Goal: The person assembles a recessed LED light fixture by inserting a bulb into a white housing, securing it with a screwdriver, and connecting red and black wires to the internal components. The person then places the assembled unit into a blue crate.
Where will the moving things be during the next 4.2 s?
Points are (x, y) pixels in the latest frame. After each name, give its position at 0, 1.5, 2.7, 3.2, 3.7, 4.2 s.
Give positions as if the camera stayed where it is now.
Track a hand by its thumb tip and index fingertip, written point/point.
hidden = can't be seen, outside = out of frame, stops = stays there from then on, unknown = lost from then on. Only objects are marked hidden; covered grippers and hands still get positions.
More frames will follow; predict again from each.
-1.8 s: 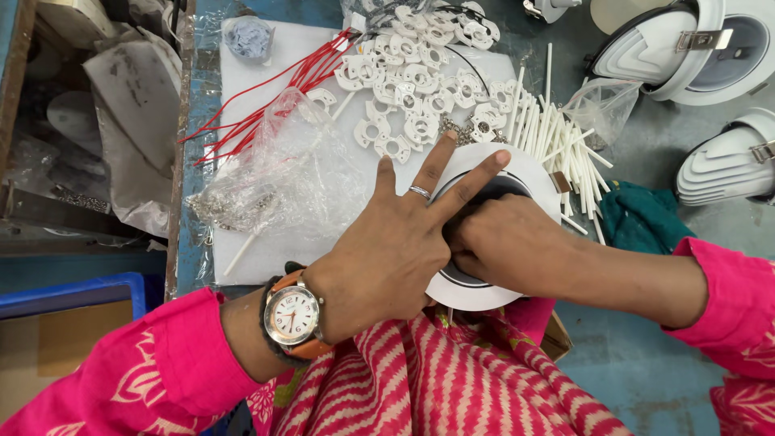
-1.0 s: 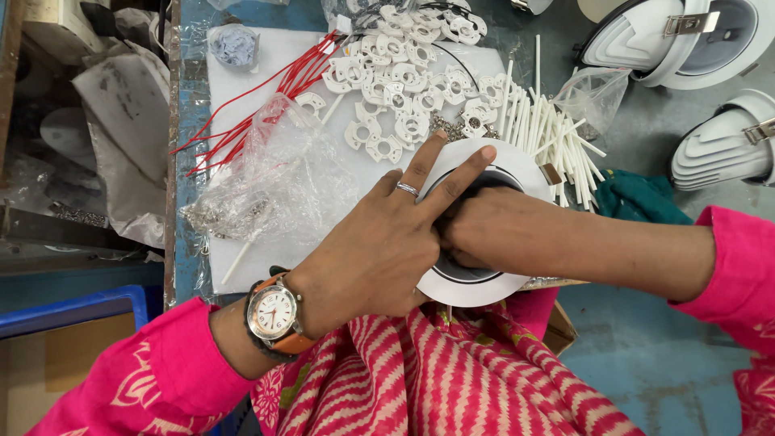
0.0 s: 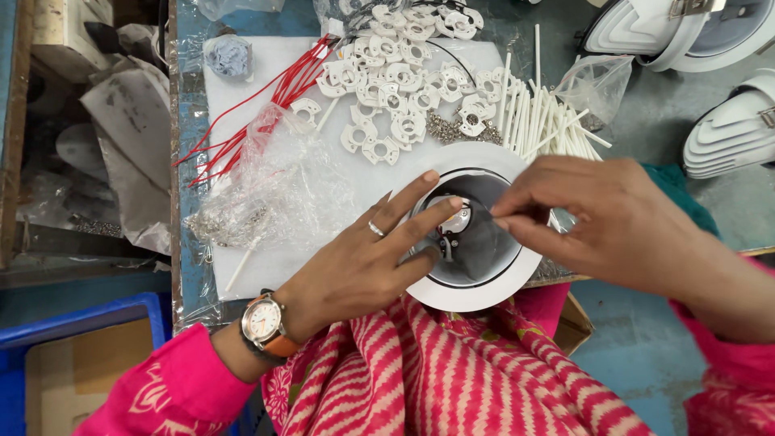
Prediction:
white downlight housing with yellow LED: (472, 226) (475, 219) (475, 215) (496, 223) (484, 217) (468, 223)
small metal screw: hidden hidden hidden (510, 219) (419, 247) (411, 253)
left hand: (414, 272)/(417, 260) (449, 300)/(435, 252) (450, 297)/(442, 249) (503, 235)/(513, 208) (424, 251)/(418, 240) (421, 264)/(410, 250)
right hand: (499, 226)/(498, 211) (480, 256)/(481, 252) (495, 247)/(492, 237) (514, 235)/(528, 219) (488, 240)/(456, 208) (491, 224)/(462, 193)

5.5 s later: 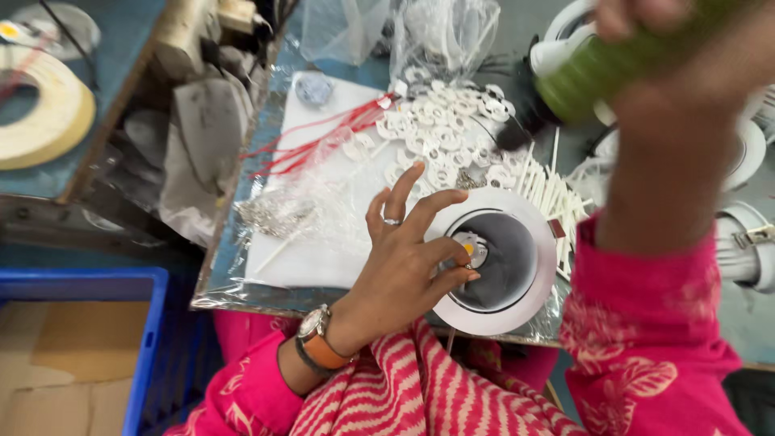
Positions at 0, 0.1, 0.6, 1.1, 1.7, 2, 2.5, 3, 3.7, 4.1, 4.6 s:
green electric screwdriver: (612, 63) (642, 187) (618, 266) (614, 265) (621, 251) (628, 245) (634, 249) (657, 308) (642, 344) (650, 284) (631, 284)
left hand: (469, 280)/(458, 270) (472, 283)/(458, 272) (470, 284)/(468, 273) (461, 281)/(466, 279) (463, 280)/(456, 283) (461, 282)/(458, 287) (461, 277)/(458, 277) (452, 240)/(486, 238) (457, 229)/(482, 229) (457, 243)/(481, 234) (464, 239)/(487, 234)
right hand: outside (708, 153)/(714, 125) (729, 272)/(711, 257) (742, 290)/(665, 246) (755, 336)/(614, 211) (774, 337)/(623, 195) (741, 347)/(628, 191) (706, 409)/(610, 246) outside/(626, 292) outside/(690, 253) outside/(649, 282)

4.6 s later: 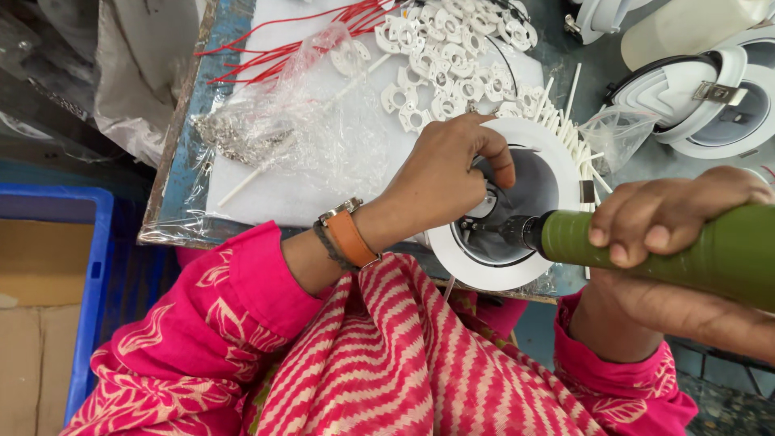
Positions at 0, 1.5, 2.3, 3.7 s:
white downlight housing with yellow LED: (505, 205) (506, 201) (513, 182) (502, 193)
green electric screwdriver: (654, 246) (667, 272) (596, 262) (737, 71)
left hand: (472, 182)/(499, 178) (477, 180)/(507, 176) (491, 166)/(518, 163) (457, 166)/(490, 110)
right hand: outside/(676, 245) outside/(711, 229) (670, 322)/(688, 302) outside/(772, 63)

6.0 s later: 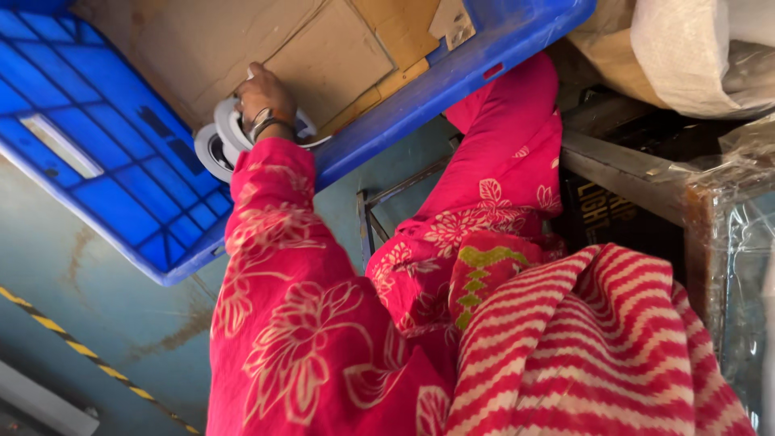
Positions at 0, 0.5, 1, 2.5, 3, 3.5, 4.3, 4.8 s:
white downlight housing with yellow LED: (252, 136) (268, 118) (283, 107) hidden hidden hidden hidden hidden
empty white downlight housing: hidden hidden hidden outside (713, 406) outside outside outside
left hand: (279, 67)/(246, 43) (284, 84)/(273, 48) (330, 108)/(317, 63) (647, 280)/(617, 269) outside outside outside (747, 336)/outside

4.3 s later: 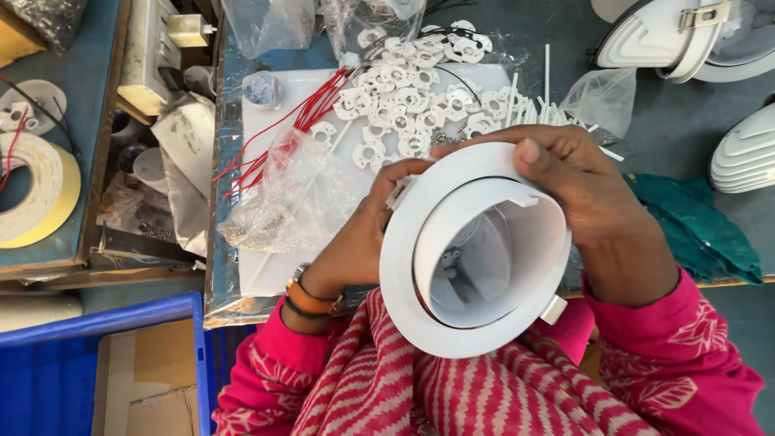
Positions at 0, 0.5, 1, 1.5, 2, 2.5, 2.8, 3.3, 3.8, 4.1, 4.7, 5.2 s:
empty white downlight housing: (475, 249) (463, 166) (445, 210) (454, 202) (447, 186) (445, 190) (438, 188) (450, 162) stops
left hand: (438, 258)/(424, 167) (434, 225)/(432, 158) (389, 257)/(400, 178) (411, 156)/(406, 131) (408, 151)/(400, 120) (406, 159)/(397, 125) (363, 162)/(371, 137) (299, 116)/(297, 102) (342, 96)/(340, 94) (370, 72)/(362, 65) (348, 40)/(339, 45) (371, 83)/(375, 75)
right hand: (526, 152)/(464, 159) (452, 90)/(439, 100) (452, 142)/(439, 139) (474, 128)/(433, 115) (437, 123)/(418, 101) (436, 128)/(419, 113) (489, 87)/(469, 65) (541, 149)/(546, 143) (466, 95)/(469, 90) (473, 99)/(476, 91) (422, 83)/(428, 61) (431, 87)/(434, 55)

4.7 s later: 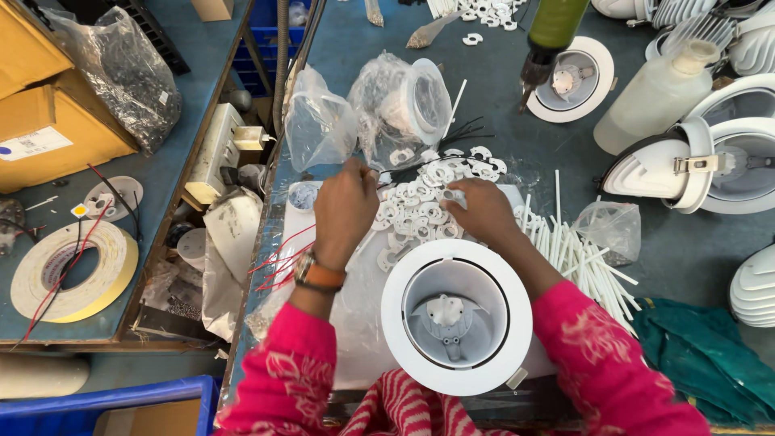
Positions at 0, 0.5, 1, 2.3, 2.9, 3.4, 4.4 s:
white plastic LED holder: (453, 197) (458, 190) (422, 203) (293, 156) (270, 178) stops
left hand: (373, 170)/(365, 174) (390, 205)/(394, 197) (411, 206)/(414, 203) (287, 161)/(295, 162) (265, 182)/(275, 183) (270, 178)/(279, 177) (268, 176)/(280, 177)
right hand: (437, 203)/(443, 184) (445, 205)/(449, 178) (422, 187)/(425, 173) (375, 172)/(364, 162) (345, 168)/(347, 167) (351, 171)/(355, 169) (341, 183)/(346, 187)

